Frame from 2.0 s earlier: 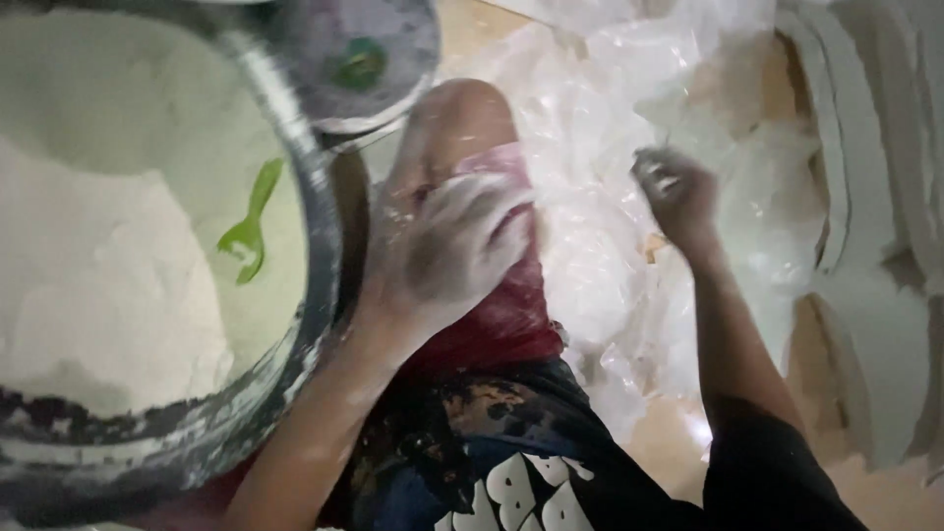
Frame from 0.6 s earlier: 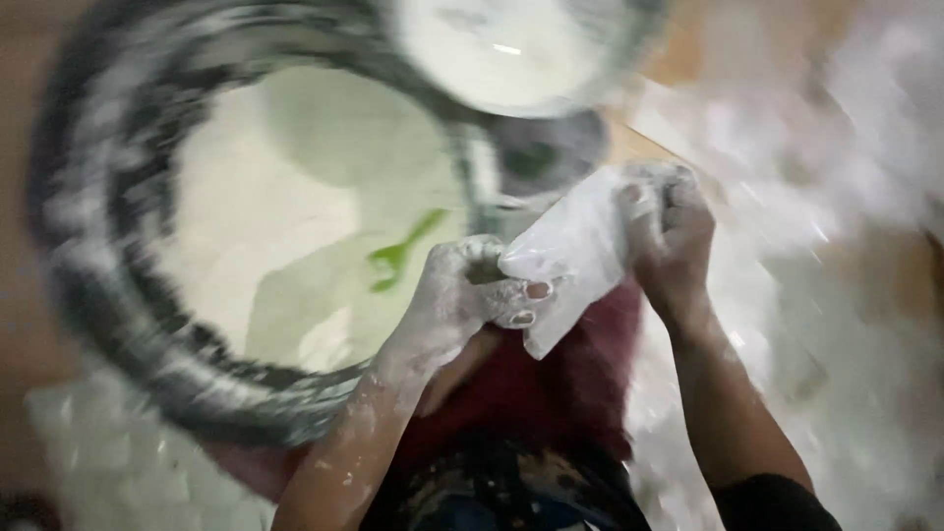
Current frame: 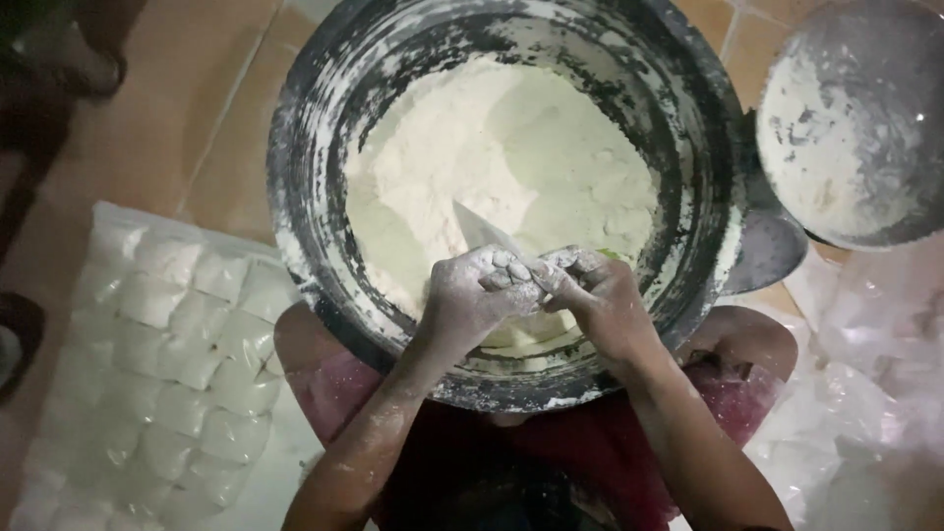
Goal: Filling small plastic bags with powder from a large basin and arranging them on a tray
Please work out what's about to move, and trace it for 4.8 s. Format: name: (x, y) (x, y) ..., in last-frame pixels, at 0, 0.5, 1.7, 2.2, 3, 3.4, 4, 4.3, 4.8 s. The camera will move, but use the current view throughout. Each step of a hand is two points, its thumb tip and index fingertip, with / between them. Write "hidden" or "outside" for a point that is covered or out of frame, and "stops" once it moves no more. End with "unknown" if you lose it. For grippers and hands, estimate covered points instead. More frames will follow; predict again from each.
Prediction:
green plastic scoop: (608, 254) (608, 254) (535, 260) (538, 246) (547, 214) (576, 199) (616, 180) (578, 220) (580, 222)
small clear plastic bag: (494, 243) (490, 253) (459, 171) (477, 185) (503, 213) (469, 214) (481, 207) (478, 210) (494, 216)
left hand: (538, 296)/(525, 278) (450, 262)/(443, 250) (441, 162)/(426, 165) (456, 180)/(449, 167) (474, 207)/(477, 198) (472, 200)/(475, 208) (470, 204)/(470, 195) (474, 206)/(477, 198) (479, 211)/(482, 203)
right hand: (539, 269)/(545, 286) (508, 266)/(525, 262) (570, 251)/(584, 247) (589, 204)/(610, 223) (547, 226)/(557, 216) (490, 201)/(499, 216) (643, 164)/(662, 182) (589, 212)/(600, 223) (605, 229)/(613, 219)

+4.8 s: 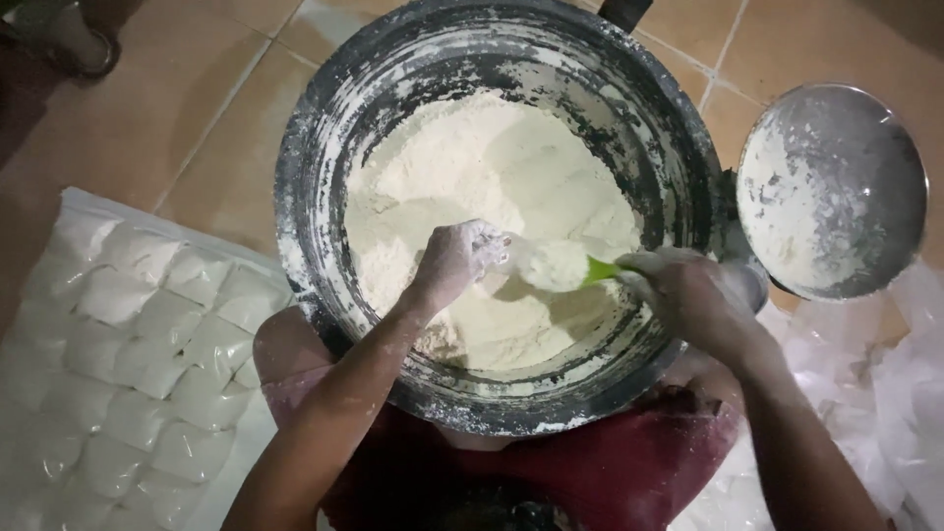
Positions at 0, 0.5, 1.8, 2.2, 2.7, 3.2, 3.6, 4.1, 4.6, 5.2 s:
green plastic scoop: (587, 268) hidden (573, 285) (573, 285) (573, 285) (573, 285) (553, 288) (560, 274) (739, 278) outside
small clear plastic bag: (504, 254) (488, 263) (743, 238) (851, 229) (799, 229) (821, 220) stops
left hand: (497, 249)/(498, 241) (498, 250)/(498, 249) (818, 186)/(807, 181) outside (865, 194)/(848, 190) (694, 200)/(696, 183) (465, 239)/(460, 205) (486, 219)/(488, 198) (606, 213)/(613, 183) (934, 108)/outside
right hand: (619, 280)/(624, 271) (501, 264)/(514, 282) (900, 266)/(871, 254) outside (898, 274)/(908, 248) (742, 296)/(752, 281) (583, 279)/(580, 272) (590, 276)/(608, 281) (789, 320)/(796, 303) outside

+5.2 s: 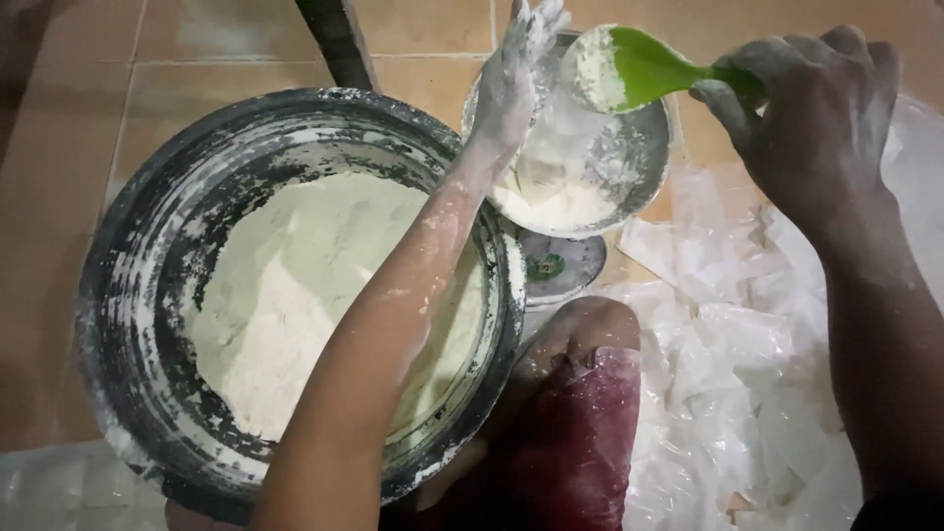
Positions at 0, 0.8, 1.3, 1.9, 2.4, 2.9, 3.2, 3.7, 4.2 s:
green plastic scoop: (661, 71) (582, 155) (450, 303) stops
small clear plastic bag: (558, 140) (558, 140) (558, 140) (556, 133) (509, 133) (329, 257) (256, 362) outside outside
left hand: (519, 26)/(556, 3) (511, 39)/(505, 17) (492, 97)/(520, 37) (541, 100)/(540, 90) (492, 130)/(467, 91) (293, 318)/(311, 265) (251, 422)/(220, 381) outside outside
right hand: (709, 82)/(735, 72) (670, 177)/(663, 174) (513, 225)/(517, 204) (567, 164)/(573, 157) (544, 77)/(558, 72) (274, 212)/(286, 211) outside outside outside

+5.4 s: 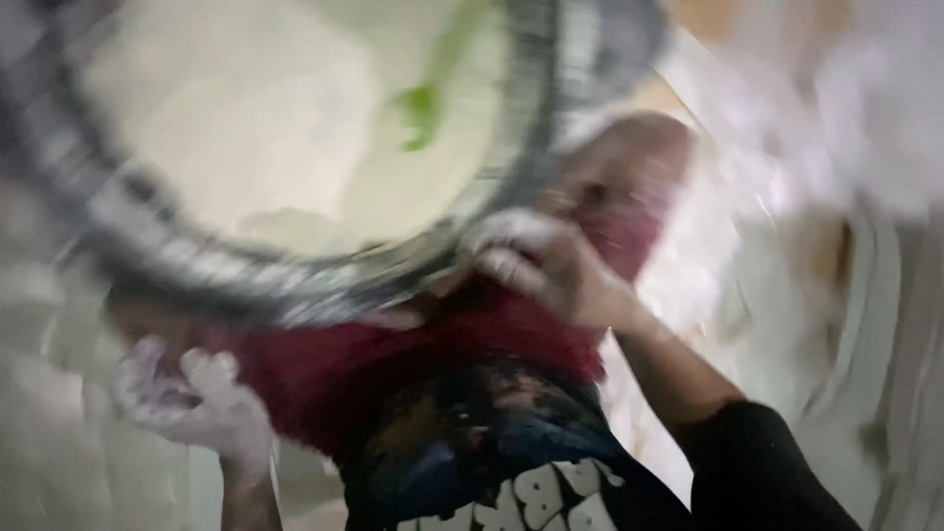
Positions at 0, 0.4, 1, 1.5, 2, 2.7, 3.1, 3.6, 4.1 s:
green plastic scoop: (435, 81) (435, 81) (435, 81) (435, 81) (435, 81) (435, 81) (461, 117) (462, 109) (464, 98)
small clear plastic bag: hidden hidden (667, 231) (684, 184) (387, 118) (299, 104) (259, 88) (285, 104) (310, 118)
left hand: (189, 372)/(161, 362) (700, 209)/(712, 193) (677, 227)/(670, 219) (659, 178)/(659, 162) (400, 169)/(400, 156) (283, 126)/(277, 109) (244, 118)/(237, 94) (266, 124)/(262, 111) (291, 133)/(286, 122)
right hand: (486, 269)/(468, 259) (713, 218)/(719, 213) (680, 225)/(681, 221) (697, 151)/(684, 144) (393, 163)/(414, 142) (368, 103)/(383, 100) (474, 39)/(473, 49) (426, 114)/(442, 111) (477, 112)/(525, 108)

